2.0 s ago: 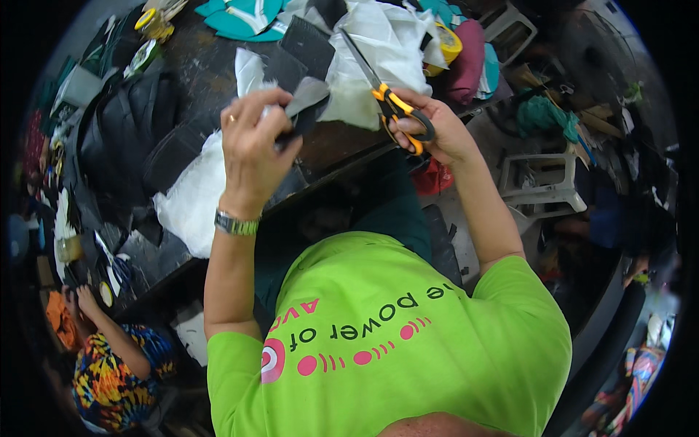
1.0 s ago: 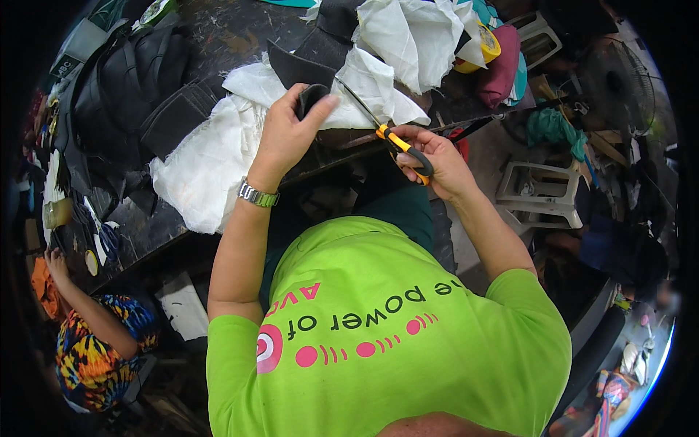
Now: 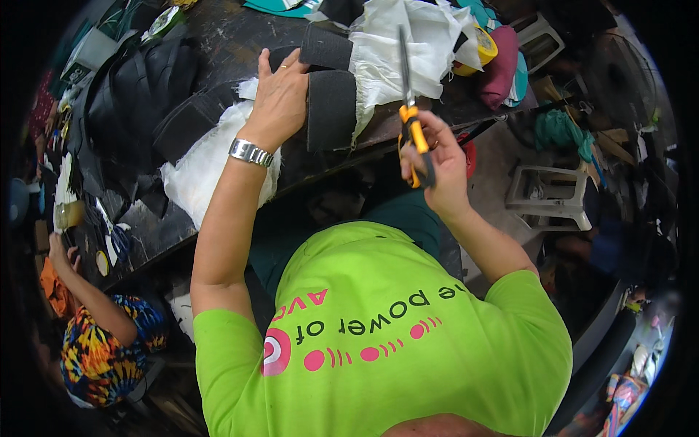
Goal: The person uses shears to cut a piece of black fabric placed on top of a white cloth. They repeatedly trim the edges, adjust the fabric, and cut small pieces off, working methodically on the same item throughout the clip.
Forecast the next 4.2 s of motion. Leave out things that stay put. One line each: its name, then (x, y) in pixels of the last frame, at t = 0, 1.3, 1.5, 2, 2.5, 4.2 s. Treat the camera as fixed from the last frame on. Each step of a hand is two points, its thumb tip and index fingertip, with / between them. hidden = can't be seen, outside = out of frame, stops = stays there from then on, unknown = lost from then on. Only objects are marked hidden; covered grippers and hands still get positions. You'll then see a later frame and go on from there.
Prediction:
yellow and black shears: (410, 111) (364, 163) (376, 156) (370, 134) (334, 100) (297, 121)
black fabric piece with white lining: (339, 107) (309, 184) (297, 204) (301, 191) (300, 197) (264, 184)
left hand: (305, 87)/(317, 69) (314, 141)/(318, 133) (273, 152)/(283, 145) (257, 145)/(266, 134) (265, 151)/(271, 141) (254, 209)/(238, 182)
right hand: (403, 155)/(408, 117) (383, 194)/(380, 163) (386, 185)/(385, 161) (374, 198)/(366, 131) (324, 157)/(325, 96) (301, 177)/(292, 127)

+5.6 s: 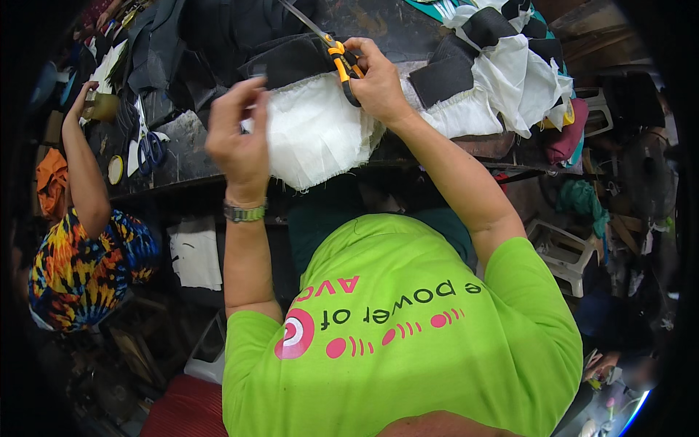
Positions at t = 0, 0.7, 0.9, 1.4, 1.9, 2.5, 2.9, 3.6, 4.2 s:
yellow and black shears: (333, 48) (505, 105) (501, 125) (477, 151) (470, 160) (462, 171) (473, 191) (455, 185) (494, 126)
bunch of black and white fabric pieces: (451, 98) (451, 98) (452, 108) (440, 140) (424, 146) (423, 155) (420, 172) (418, 181) (425, 111)
left hand: (268, 100)/(256, 82) (435, 90)/(436, 66) (467, 93)/(464, 62) (439, 124)/(442, 114) (433, 130)/(429, 124) (429, 134)/(428, 122) (427, 138)/(436, 110) (433, 150)/(445, 112) (451, 97)/(435, 73)
right hand: (341, 76)/(346, 50) (492, 133)/(489, 105) (490, 155)/(488, 127) (473, 180)/(466, 161) (463, 188)/(460, 170) (456, 202)/(453, 180) (475, 224)/(460, 197) (457, 222)/(444, 192) (488, 157)/(481, 136)

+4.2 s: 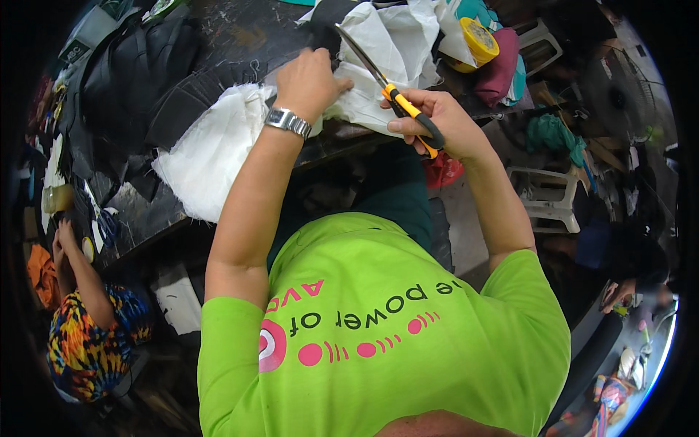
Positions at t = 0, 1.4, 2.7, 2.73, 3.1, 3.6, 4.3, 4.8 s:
yellow and black shears: (390, 91) (400, 147) (406, 177) (408, 177) (415, 167) (402, 163) (392, 163) (397, 126)
bunch of black and white fabric pieces: (322, 104) (344, 152) (335, 164) (336, 164) (331, 161) (335, 166) (333, 167) (315, 161)
left hand: (346, 78)/(323, 60) (349, 117)/(351, 106) (346, 130)/(356, 90) (346, 130)/(357, 89) (338, 123)/(347, 84) (345, 132)/(359, 93) (347, 138)/(354, 87) (337, 119)/(330, 90)
right hand: (390, 127)/(383, 107) (399, 181)/(394, 158) (413, 220)/(402, 185) (415, 220)/(402, 185) (425, 209)/(406, 176) (413, 199)/(398, 176) (401, 199)/(384, 175) (394, 160)/(388, 139)

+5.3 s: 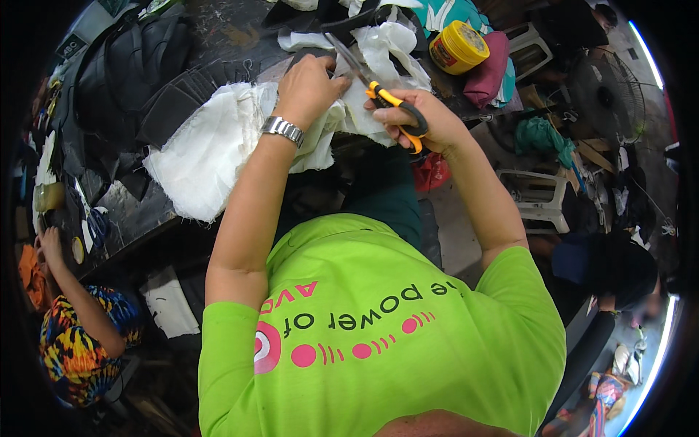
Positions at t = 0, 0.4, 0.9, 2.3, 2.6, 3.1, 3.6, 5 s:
yellow and black shears: (375, 91) (393, 87) (388, 116) (383, 141) (383, 138) (416, 103) (421, 87) (411, 22)
bunch of black and white fabric pieces: (319, 133) (327, 118) (330, 141) (325, 153) (326, 154) (311, 165) (334, 138) (358, 134)
loose heap of black and white fabric: (366, 38) (366, 38) (366, 38) (366, 38) (366, 38) (366, 38) (366, 38) (337, 34)
left hand: (344, 85)/(330, 70) (351, 56)/(335, 59) (333, 99)/(332, 84) (335, 111)/(340, 82) (334, 110)/(341, 87) (332, 118)/(338, 88) (340, 102)/(332, 103) (353, 101)/(343, 93)
right hand: (375, 114)/(369, 111) (393, 92)/(376, 100) (389, 136)/(378, 136) (394, 175)/(375, 151) (389, 175)/(376, 146) (416, 139)/(403, 107) (414, 123)/(407, 93) (407, 43)/(420, 19)

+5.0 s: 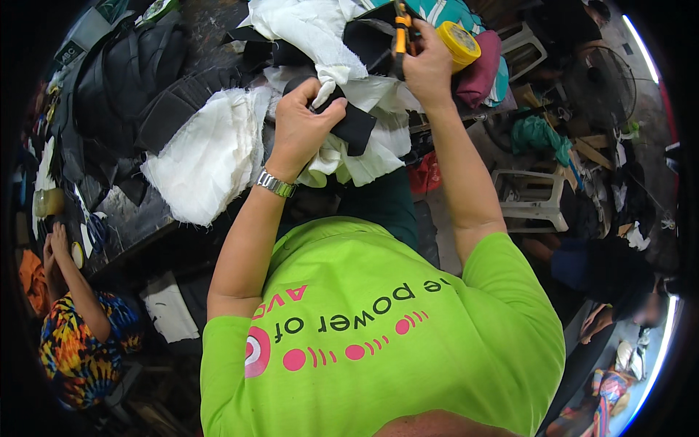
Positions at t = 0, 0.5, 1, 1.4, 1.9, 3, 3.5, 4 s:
yellow and black shears: (401, 24) (396, 41) (390, 41) (376, 42) (384, 44) (391, 146) (400, 137) (402, 82)
bunch of black and white fabric pieces: (349, 137) (352, 144) (351, 148) (348, 152) (343, 154) (335, 157) (328, 156) (346, 166)
loose heap of black and white fabric: (328, 38) (332, 42) (327, 48) (324, 49) (328, 51) (334, 61) stops
left hand: (344, 104)/(334, 97) (359, 118)/(351, 111) (355, 117)/(366, 101) (346, 121)/(354, 117) (345, 113)/(341, 107) (333, 117)/(325, 99) (320, 114)/(323, 107) (350, 132)/(355, 115)
right hand: (397, 45)/(410, 21) (374, 72)/(385, 40) (365, 73)/(372, 44) (357, 76)/(362, 46) (359, 78)/(371, 42) (400, 180)/(392, 154) (405, 174)/(398, 149) (373, 118)/(394, 75)

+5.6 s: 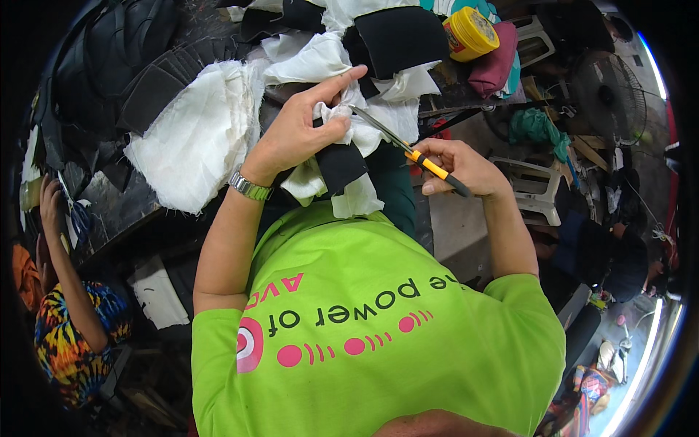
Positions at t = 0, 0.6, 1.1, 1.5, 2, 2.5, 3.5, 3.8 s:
yellow and black shears: (414, 155) (416, 156) (402, 150) (395, 151) (387, 146) (380, 149) (363, 35) (350, 9)
bunch of black and white fabric pieces: (339, 162) (339, 165) (334, 165) (334, 166) (328, 163) (323, 163) (327, 169) (320, 165)
loose heap of black and white fabric: (355, 42) (355, 42) (355, 42) (355, 42) (355, 42) (355, 42) (331, 17) (324, 6)
left hand: (345, 119)/(361, 71) (351, 137)/(368, 86) (345, 136)/(365, 78) (345, 139)/(364, 73) (342, 130)/(358, 67) (338, 130)/(353, 70) (316, 122)/(319, 102) (290, 110)/(308, 109)
right hand: (423, 197)/(410, 162) (428, 196)/(413, 167) (422, 187)/(398, 160) (413, 184)/(388, 162) (402, 184)/(380, 157) (398, 185)/(370, 162) (367, 64)/(379, 41) (361, 30)/(369, 7)

